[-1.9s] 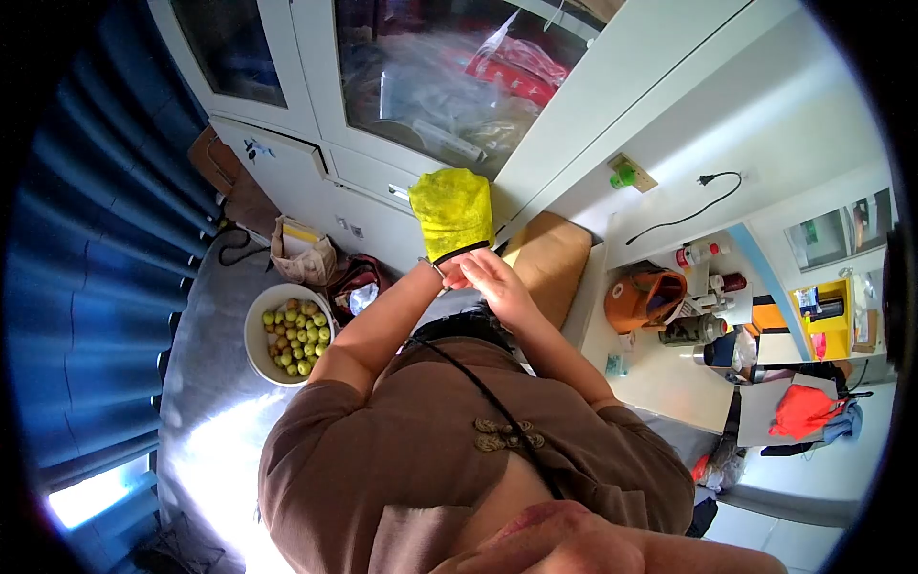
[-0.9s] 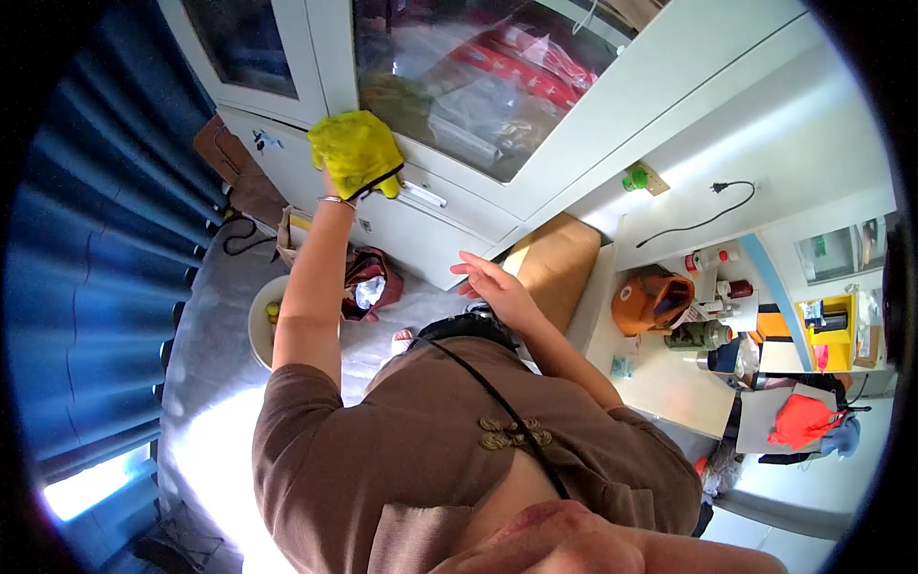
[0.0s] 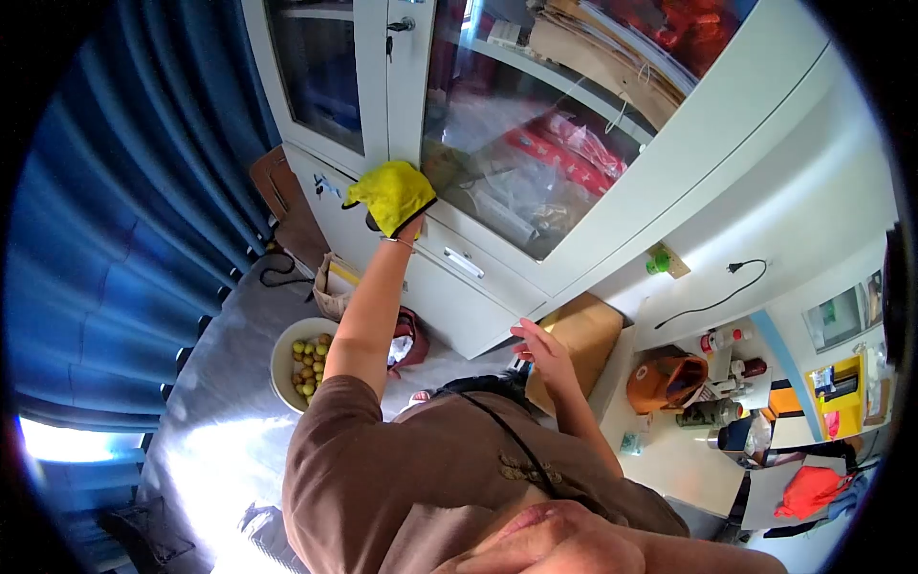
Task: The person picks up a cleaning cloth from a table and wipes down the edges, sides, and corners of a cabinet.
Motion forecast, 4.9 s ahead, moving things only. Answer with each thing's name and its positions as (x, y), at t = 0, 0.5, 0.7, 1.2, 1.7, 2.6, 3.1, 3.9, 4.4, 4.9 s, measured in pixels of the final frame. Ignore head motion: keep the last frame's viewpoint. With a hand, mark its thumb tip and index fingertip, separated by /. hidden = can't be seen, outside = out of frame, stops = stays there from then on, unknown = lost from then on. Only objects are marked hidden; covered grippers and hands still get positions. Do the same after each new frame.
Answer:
yellow cleaning cloth: (392, 195) (397, 132) (399, 90) (401, 107) (406, 182) (450, 142) (526, 199) (432, 134) (487, 222) (474, 181)
left hand: (431, 183)/(418, 163) (437, 117)/(421, 97) (443, 72)/(425, 51) (435, 85)/(425, 76) (406, 147)/(413, 150) (510, 139)/(485, 96) (572, 210)/(582, 191) (484, 131)/(472, 112) (533, 240)/(530, 210) (521, 195)/(513, 160)
right hand: (530, 332)/(521, 318) (526, 328)/(515, 317) (527, 330)/(516, 318) (522, 338)/(511, 327) (520, 340)/(508, 327) (591, 253)/(630, 238) unknown

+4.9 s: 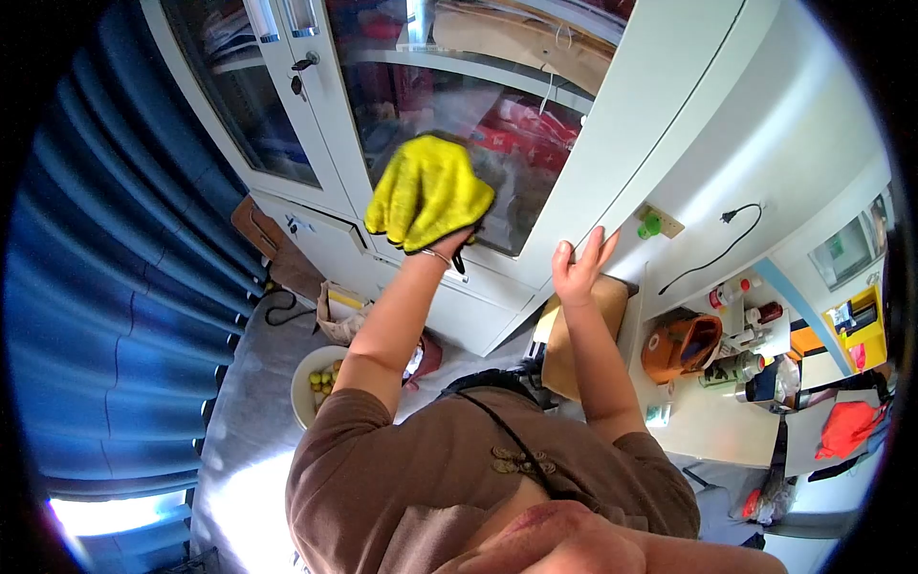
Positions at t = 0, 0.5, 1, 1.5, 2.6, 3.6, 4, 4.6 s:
yellow cleaning cloth: (427, 192) (422, 232) (488, 279) (448, 261) (471, 266) (503, 253) (510, 244) (516, 248)
left hand: (479, 195)/(462, 161) (460, 220)/(454, 211) (534, 294)/(529, 274) (478, 264)/(467, 239) (507, 272)/(508, 257) (535, 256)/(537, 245) (540, 249)/(544, 237) (557, 262)/(560, 226)

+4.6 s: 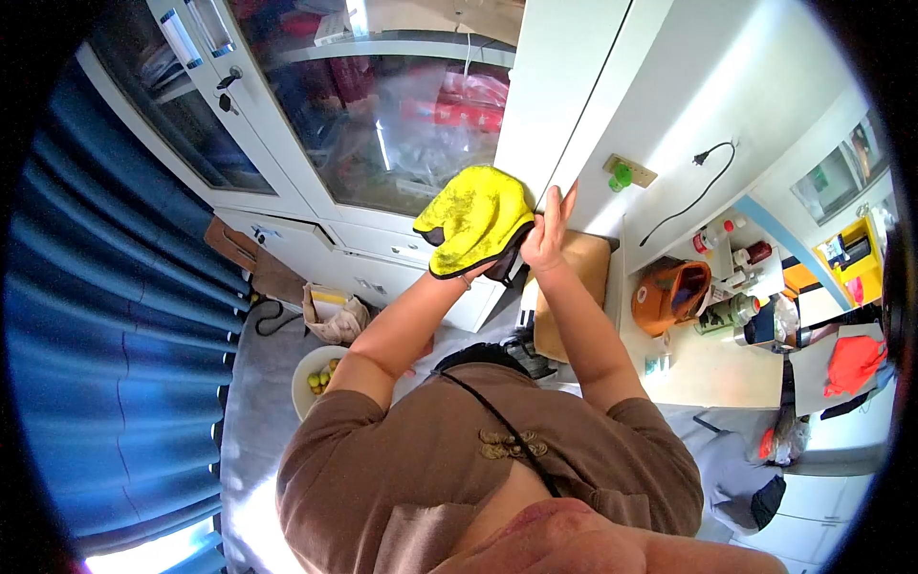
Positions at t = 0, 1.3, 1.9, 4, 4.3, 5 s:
yellow cleaning cloth: (475, 220) (432, 246) (368, 229) (372, 234) (426, 245) (484, 241)
left hand: (521, 227)/(517, 190) (462, 236)/(447, 214) (374, 209)/(372, 206) (389, 221)/(384, 226) (452, 235)/(458, 234) (549, 241)/(546, 228)

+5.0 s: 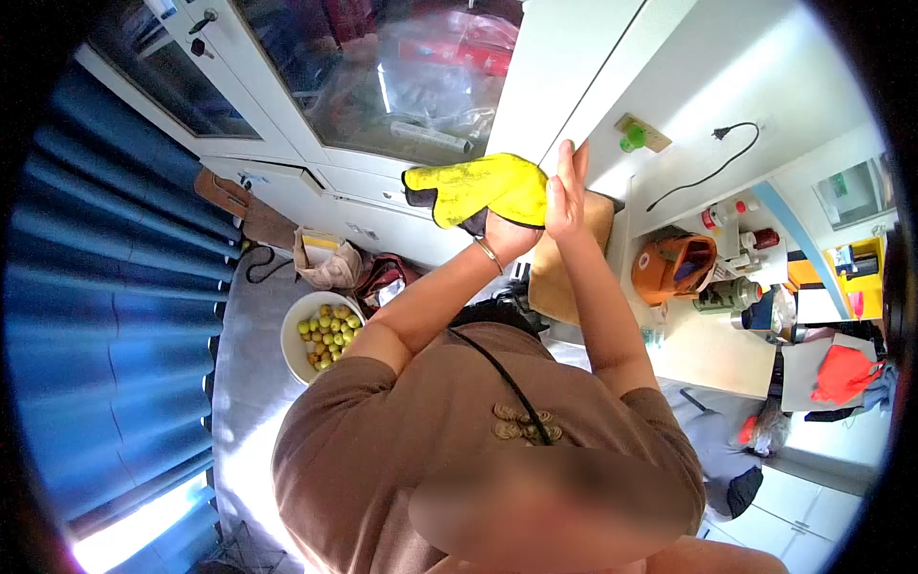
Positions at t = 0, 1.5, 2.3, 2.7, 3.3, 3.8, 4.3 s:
yellow cleaning cloth: (482, 191) (535, 87) (486, 175) (519, 119) (515, 116) (502, 159) (541, 65)
left hand: (553, 197)/(551, 182) (603, 123)/(612, 77) (533, 195)/(540, 168) (585, 147)/(584, 110) (582, 147)/(585, 109) (551, 181)/(557, 155) (611, 108)/(620, 66)
right hand: (559, 175)/(571, 132) (524, 330)/(522, 326) (530, 344)/(532, 340) stops

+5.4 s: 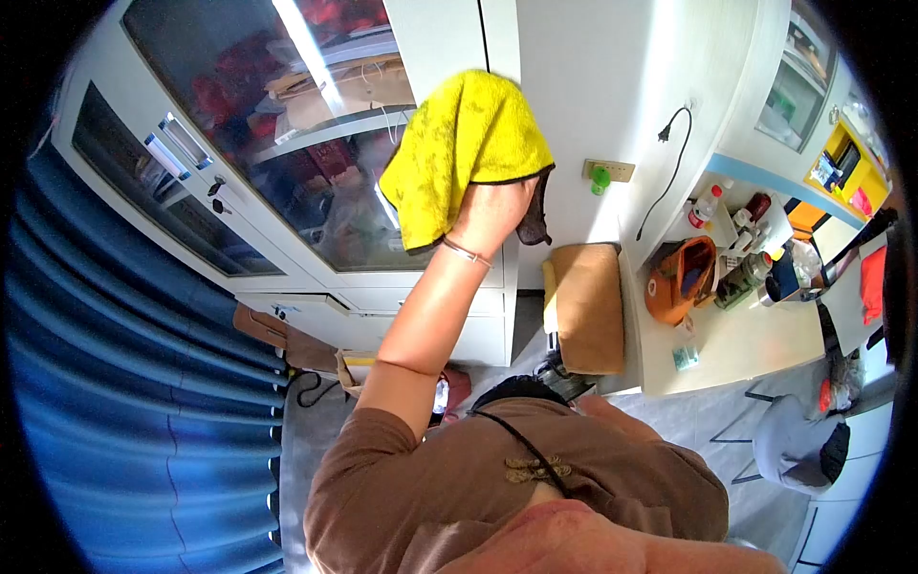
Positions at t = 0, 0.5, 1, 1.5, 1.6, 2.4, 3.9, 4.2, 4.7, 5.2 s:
yellow cleaning cloth: (466, 151) (477, 260) (481, 249) (474, 202) (477, 232) (469, 158) (473, 181) (479, 219) (555, 261) (543, 172)
left hand: (538, 166)/(526, 132) (524, 264)/(520, 238) (527, 255)/(525, 230) (530, 209)/(527, 176) (530, 237)/(523, 205) (540, 176)/(532, 140) (537, 184)/(533, 151) (529, 235)/(524, 206) (590, 289)/(589, 250) (525, 223)/(501, 195)

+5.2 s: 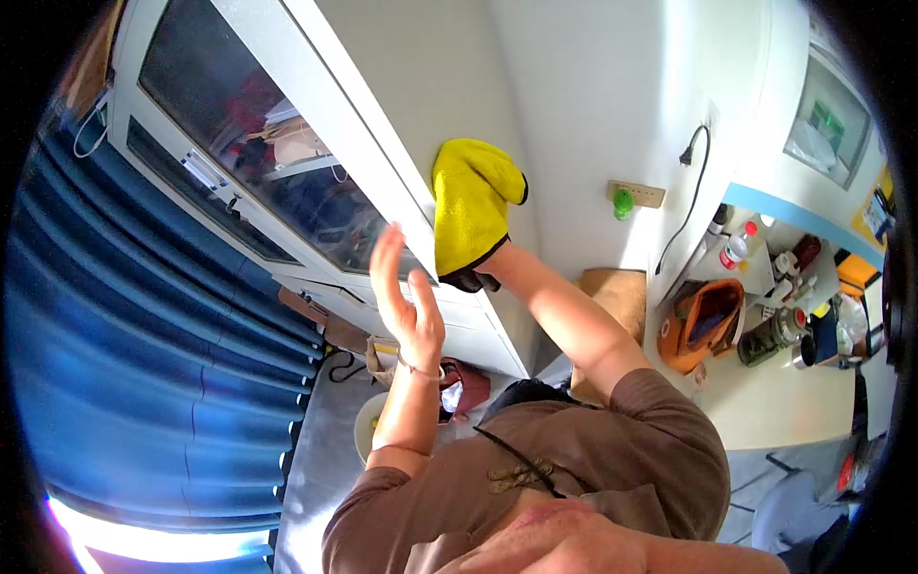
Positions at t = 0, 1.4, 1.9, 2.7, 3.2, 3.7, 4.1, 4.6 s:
yellow cleaning cloth: (475, 207) (496, 239) (513, 161) (517, 234) (482, 219) (470, 191) (491, 185) (522, 141)
right hand: (436, 206)/(437, 185) (459, 239)/(469, 209) (498, 129)/(496, 126) (503, 212)/(508, 202) (435, 248)/(428, 209) (425, 235)/(412, 197) (449, 196)/(443, 170) (507, 105)/(505, 100)

